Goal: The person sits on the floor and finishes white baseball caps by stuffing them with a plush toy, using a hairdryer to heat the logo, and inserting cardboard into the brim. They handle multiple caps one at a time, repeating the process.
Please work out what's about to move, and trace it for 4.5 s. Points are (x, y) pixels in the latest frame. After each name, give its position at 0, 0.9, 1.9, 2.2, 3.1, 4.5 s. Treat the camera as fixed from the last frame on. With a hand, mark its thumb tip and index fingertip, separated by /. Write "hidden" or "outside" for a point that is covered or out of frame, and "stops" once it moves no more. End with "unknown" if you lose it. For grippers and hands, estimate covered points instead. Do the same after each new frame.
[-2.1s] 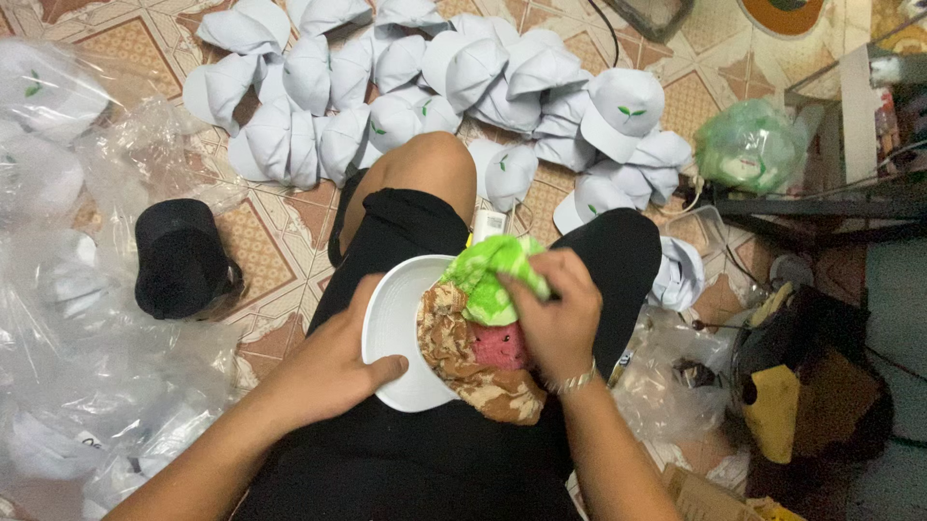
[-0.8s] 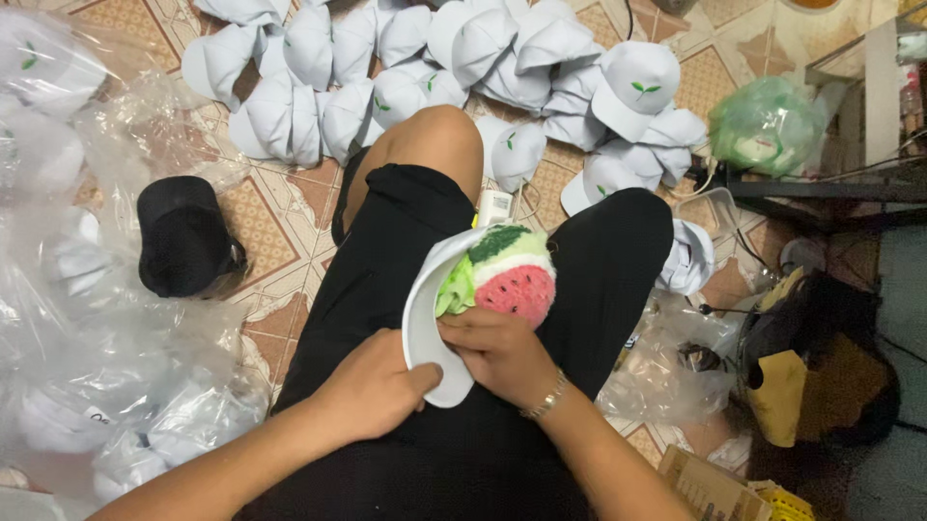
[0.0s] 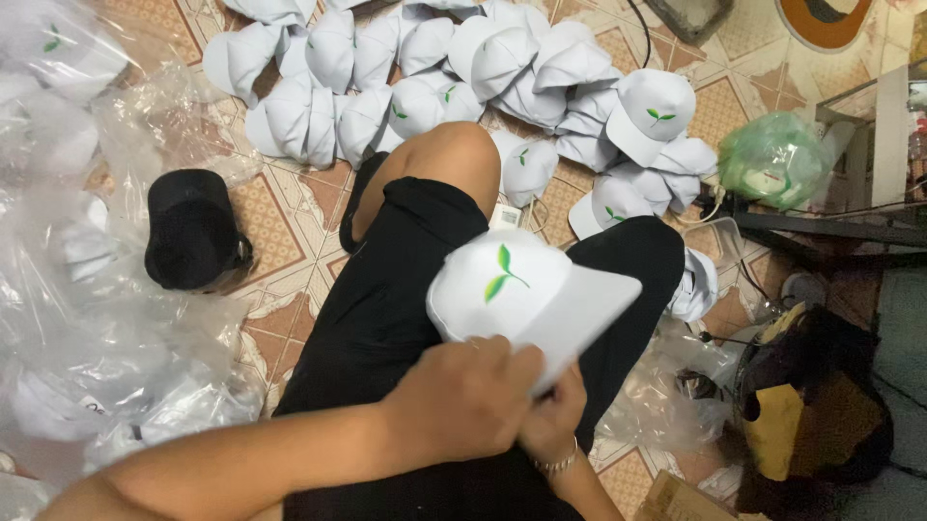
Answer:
white baseball cap with green sprout logo: (519, 300) (461, 262) (486, 356) (469, 345) (473, 315) (485, 301)
watermelon plush toy: hidden (535, 315) hidden hidden (563, 299) (556, 277)
bright green cloth: hidden (478, 278) hidden hidden (489, 309) hidden
brown patterned cloth: hidden (457, 331) hidden hidden (474, 364) hidden
left hand: (523, 388)/(508, 379) (440, 325)/(414, 342) (416, 339)/(406, 339) (405, 340)/(396, 319) (483, 287)/(485, 278) (500, 400)/(507, 322)
right hand: (492, 385)/(511, 352) (464, 357)/(460, 319) (565, 394)/(554, 377) (510, 396)/(562, 305) (486, 335)/(502, 314) (536, 331)/(509, 314)

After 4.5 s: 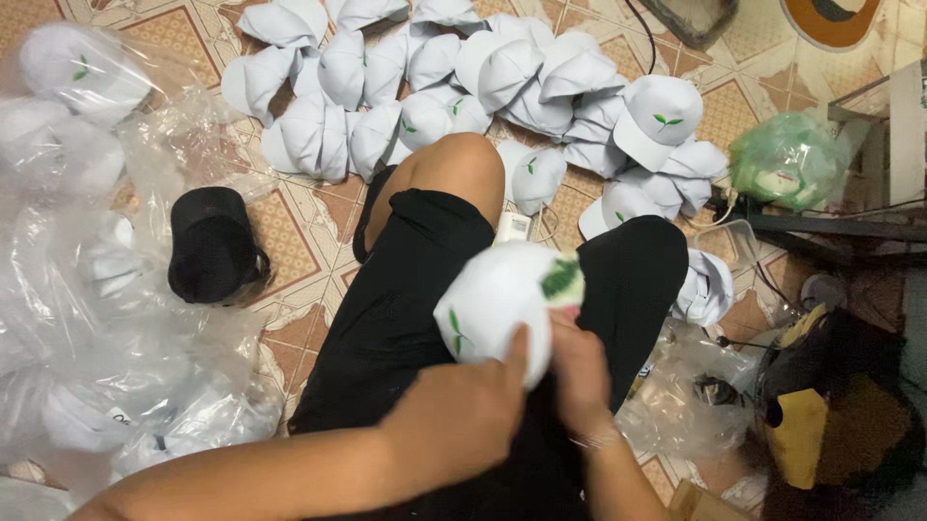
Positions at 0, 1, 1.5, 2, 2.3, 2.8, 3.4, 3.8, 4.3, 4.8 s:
white baseball cap with green sprout logo: (495, 310) (542, 238) (581, 84) (529, 40) (510, 13) (510, 19) (537, 34) stops
white handheld steamer / hairdryer: (513, 229) (513, 229) (513, 229) (510, 247) (496, 235) (704, 115) (755, 70) (749, 73) (669, 89) (695, 82)
left hand: (510, 405)/(517, 329) (477, 261)/(525, 240) (541, 117)/(566, 83) (485, 58)/(506, 33) (460, 49)/(488, 16) (455, 53)/(486, 8) (478, 66)/(515, 27) (484, 64)/(524, 28) (494, 57)/(527, 25) (485, 63)/(521, 30)
right hand: (545, 338)/(518, 323) (596, 282)/(572, 268) (577, 223)/(584, 221) (503, 254)/(513, 248) (515, 258)/(517, 251) (672, 176)/(668, 148) (724, 151)/(686, 130) (696, 144)/(666, 119) (613, 136)/(622, 135) (661, 136)/(664, 119)

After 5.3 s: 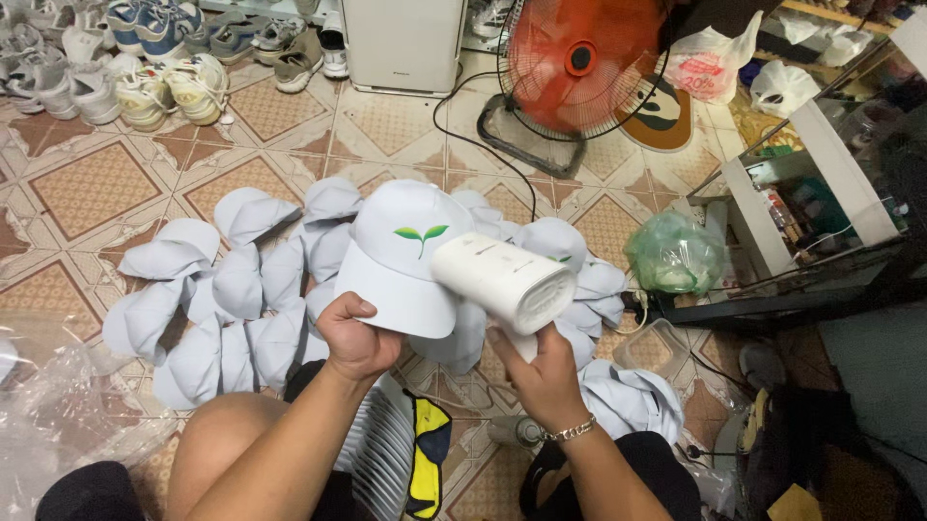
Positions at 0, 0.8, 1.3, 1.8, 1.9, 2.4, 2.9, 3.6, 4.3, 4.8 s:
white baseball cap with green sprout logo: (407, 255) (401, 250) (402, 248) (408, 254) (410, 258) (414, 269) (418, 280) (421, 286) (420, 293) (419, 295)
white handheld steamer / hairdryer: (504, 289) (490, 301) (503, 298) (523, 284) (528, 280) (525, 282) (529, 283) (551, 274) (555, 269) (553, 278)
left hand: (364, 304)/(394, 252) (364, 307)/(388, 254) (362, 308)/(391, 254) (367, 311)/(400, 260) (368, 311)/(400, 259) (368, 311)/(407, 264) (368, 315)/(409, 269) (361, 320)/(407, 274) (357, 325)/(405, 278) (358, 329)/(403, 278)
right hand: (495, 335)/(504, 318) (473, 342)/(484, 331) (481, 335)/(485, 331) (498, 325)/(503, 317) (503, 322)/(509, 312) (517, 325)/(522, 315) (533, 329)/(538, 318) (556, 312)/(553, 303) (557, 310)/(554, 303) (555, 321)/(549, 307)

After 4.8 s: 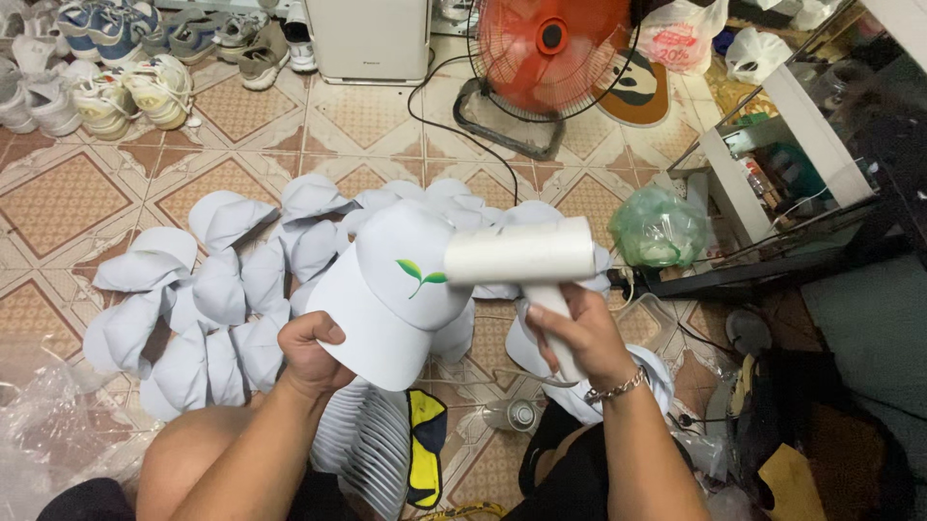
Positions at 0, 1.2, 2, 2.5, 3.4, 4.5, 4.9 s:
white baseball cap with green sprout logo: (392, 291) (377, 276) (367, 268) (363, 267) (366, 278) (392, 272) (395, 269)
white handheld steamer / hairdryer: (524, 263) (516, 265) (502, 271) (486, 284) (494, 274) (489, 264) (491, 263)
left hand: (330, 331)/(375, 274) (322, 327)/(360, 266) (317, 324)/(350, 264) (315, 322)/(352, 262) (320, 331)/(359, 269) (389, 332)/(399, 296) (394, 336)/(396, 280)
right hand: (531, 306)/(525, 292) (516, 316)/(520, 308) (495, 322)/(502, 313) (485, 330)/(495, 320) (492, 321)/(498, 308) (476, 313)/(489, 307) (474, 309)/(484, 302)

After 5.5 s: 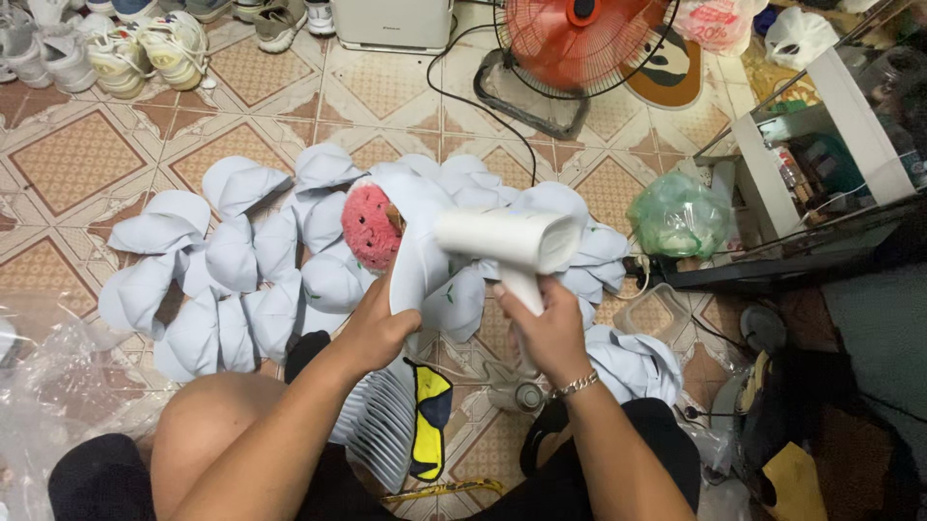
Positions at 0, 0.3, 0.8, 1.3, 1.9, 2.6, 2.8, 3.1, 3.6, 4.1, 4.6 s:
white baseball cap with green sprout logo: (417, 246) (417, 246) (421, 244) (415, 247) (422, 254) (422, 260) (422, 268) (420, 269) (417, 263) (415, 251) (418, 247)
white handheld steamer / hairdryer: (510, 247) (497, 257) (526, 239) (512, 252) (533, 241) (516, 257) (497, 278) (490, 286) (505, 262) (507, 257) (540, 237)
watermelon plush toy: (369, 226) (368, 228) (374, 224) (371, 222) (378, 222) (385, 228) (391, 237) (393, 237) (382, 230) (372, 221) (374, 212)
left hand: (413, 316)/(417, 246) (413, 319)/(415, 245) (411, 321)/(418, 245) (403, 318)/(418, 286) (398, 319)/(416, 288) (397, 319)/(417, 296) (399, 321)/(419, 297) (401, 317)/(418, 297) (401, 319)/(415, 298) (404, 321)/(401, 318) (401, 325)/(398, 324)
right hand: (495, 294)/(504, 284) (493, 296)/(502, 284) (511, 285)/(517, 282) (517, 288)/(522, 279) (523, 287)/(529, 283) (513, 310)/(520, 285) (514, 323)/(518, 295) (516, 326)/(515, 298) (513, 314)/(517, 287) (505, 302)/(513, 292) (524, 279)/(526, 283)

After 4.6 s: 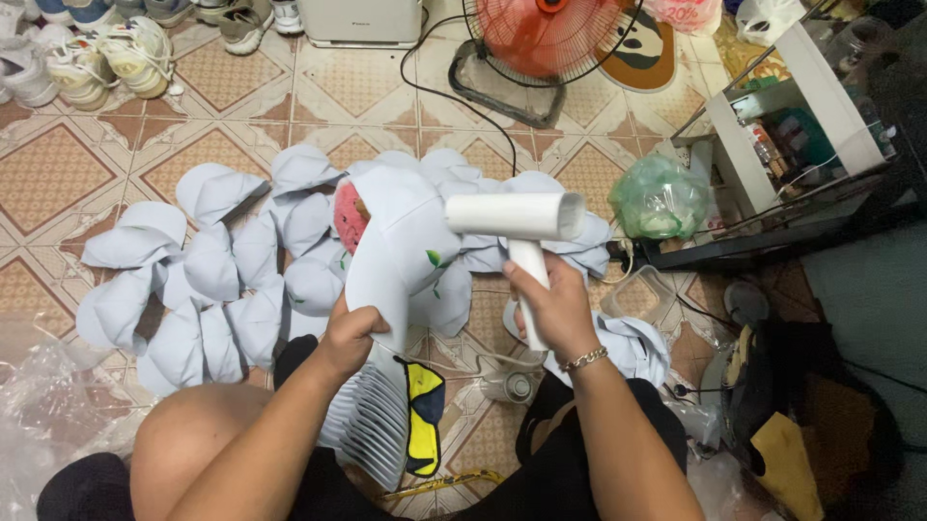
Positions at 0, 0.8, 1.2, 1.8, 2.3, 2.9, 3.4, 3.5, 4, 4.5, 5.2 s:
white handheld steamer / hairdryer: (516, 227) (515, 229) (528, 217) (525, 220) (570, 202) (551, 214) (575, 224) (576, 224) (544, 221) (529, 234) (524, 232)
left hand: (385, 326)/(382, 325) (373, 329)/(385, 301) (359, 330)/(378, 308) (347, 332)/(374, 305) (337, 311)/(374, 263) (327, 286)/(368, 231) (320, 254)/(365, 225) (323, 253)/(365, 224) (331, 289)/(371, 235) (318, 296)/(364, 240) (313, 295)/(363, 243)
right hand: (502, 271)/(506, 275) (507, 272)/(510, 275) (529, 266)/(526, 256) (528, 269)/(523, 258) (557, 242)/(558, 243) (538, 254)/(532, 242) (585, 273)/(541, 248) (585, 273)/(541, 248) (530, 267)/(523, 247) (526, 280)/(526, 265) (526, 278)/(531, 263)

